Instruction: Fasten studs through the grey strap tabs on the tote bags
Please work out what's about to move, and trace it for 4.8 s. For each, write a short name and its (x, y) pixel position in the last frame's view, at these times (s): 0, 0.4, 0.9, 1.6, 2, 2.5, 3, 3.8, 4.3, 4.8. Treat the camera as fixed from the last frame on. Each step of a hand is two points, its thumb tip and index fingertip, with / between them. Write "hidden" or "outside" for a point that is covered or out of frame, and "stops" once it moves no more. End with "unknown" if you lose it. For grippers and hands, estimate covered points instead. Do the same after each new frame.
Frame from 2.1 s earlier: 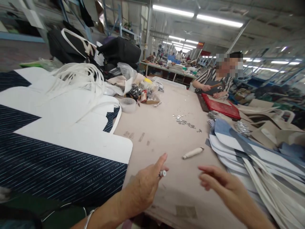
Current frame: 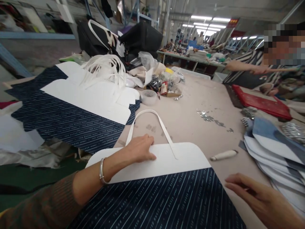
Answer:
navy and white tote bag panel: (152, 178) (150, 183) (150, 167) (157, 157) (155, 161) (154, 161) (156, 163) (184, 159) hidden hidden
small silver pronged stud: hidden (165, 182) (164, 174) (165, 170) (165, 171) (164, 169) (164, 168) hidden hidden hidden
left hand: (154, 157)/(152, 147) (148, 157)/(148, 148) (161, 150)/(160, 151) (162, 153)/(163, 152) (163, 153)/(166, 157) (165, 153)/(166, 158) (167, 152)/(165, 157) (174, 159)/(175, 162) unknown
right hand: (217, 187)/(219, 185) (166, 185)/(162, 184) (167, 177)/(164, 176) (169, 171)/(166, 171) (169, 170)/(165, 172) (168, 171)/(166, 171) (168, 166)/(170, 171) (237, 165)/(231, 160) (231, 132)/(230, 133) (226, 129)/(226, 131)

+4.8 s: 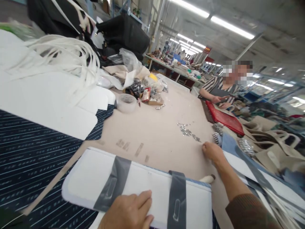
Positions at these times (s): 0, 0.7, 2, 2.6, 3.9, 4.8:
navy and white tote bag panel: hidden (139, 190) (136, 190) (139, 195) (136, 186) (137, 183)
white-handled hand tool: (206, 180) (206, 180) (206, 180) (200, 185) (168, 176) (167, 178)
small metal backing washer: (203, 146) (149, 173) stops
right hand: (201, 146)/(201, 147) (152, 175)/(149, 179) (160, 165)/(159, 164) (208, 194)/(201, 187) (184, 164)/(183, 166) (177, 162)/(172, 165)

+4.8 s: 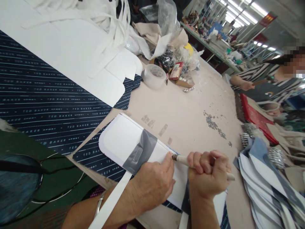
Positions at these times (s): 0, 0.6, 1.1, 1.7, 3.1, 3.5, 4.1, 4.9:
navy and white tote bag panel: (160, 159) (148, 174) (147, 169) (151, 181) hidden hidden hidden hidden
white-handled hand tool: (203, 167) (188, 143) (166, 138) (193, 157) (215, 161) stops
small silver pronged stud: hidden hidden hidden hidden hidden hidden (191, 210) (165, 180)
left hand: (172, 181)/(173, 160) (170, 177)/(170, 164) (169, 175)/(168, 166) (169, 173)/(168, 171) unknown
right hand: (220, 155)/(213, 156) (182, 122)/(176, 128) (155, 124)/(153, 132) (200, 137)/(191, 142) unknown

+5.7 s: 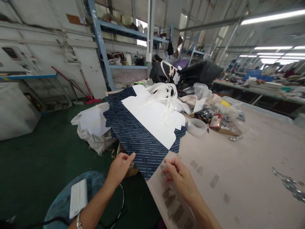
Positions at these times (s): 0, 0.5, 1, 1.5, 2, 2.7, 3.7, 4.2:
navy and white tote bag panel: (141, 130) (145, 137) outside outside outside outside outside outside
left hand: (136, 152)/(131, 160) (151, 165)/(145, 180) (181, 197)/(182, 197) (188, 195)/(186, 178) (195, 193)/(189, 187) (195, 198)/(188, 191) (199, 217)/(199, 218) (203, 217)/(197, 215)

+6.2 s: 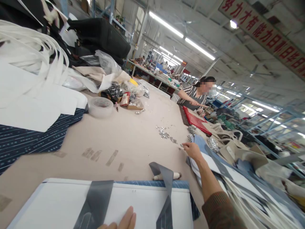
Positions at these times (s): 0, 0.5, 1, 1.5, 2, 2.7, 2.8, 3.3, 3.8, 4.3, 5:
small metal backing washer: hidden (181, 147) (172, 158) (139, 189) (135, 192) (135, 191) (135, 191) (134, 190) (137, 192) (134, 192) (135, 190)
right hand: (181, 148)/(182, 147) (177, 150)/(179, 149) (172, 156)/(171, 161) (142, 192)/(139, 194) (137, 195)/(135, 198) (137, 191)/(135, 197) (138, 191)/(136, 197) (137, 191)/(135, 194) (178, 176)/(174, 165) (138, 190)/(134, 194) (137, 190)/(136, 190)

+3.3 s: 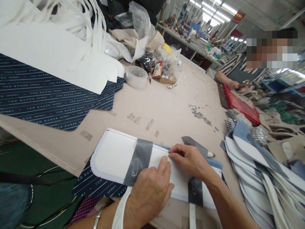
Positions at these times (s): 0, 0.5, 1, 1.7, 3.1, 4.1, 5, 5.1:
white-handled hand tool: (205, 153) (205, 153) (205, 153) (205, 153) (234, 145) (191, 155) (194, 152) (192, 152)
right hand: (173, 154)/(171, 156) (214, 154)/(210, 143) (173, 154)/(169, 156) (172, 153)/(170, 154) (224, 151)/(224, 144) (202, 143)/(201, 144) (200, 140)/(194, 141) (195, 142)/(189, 143)

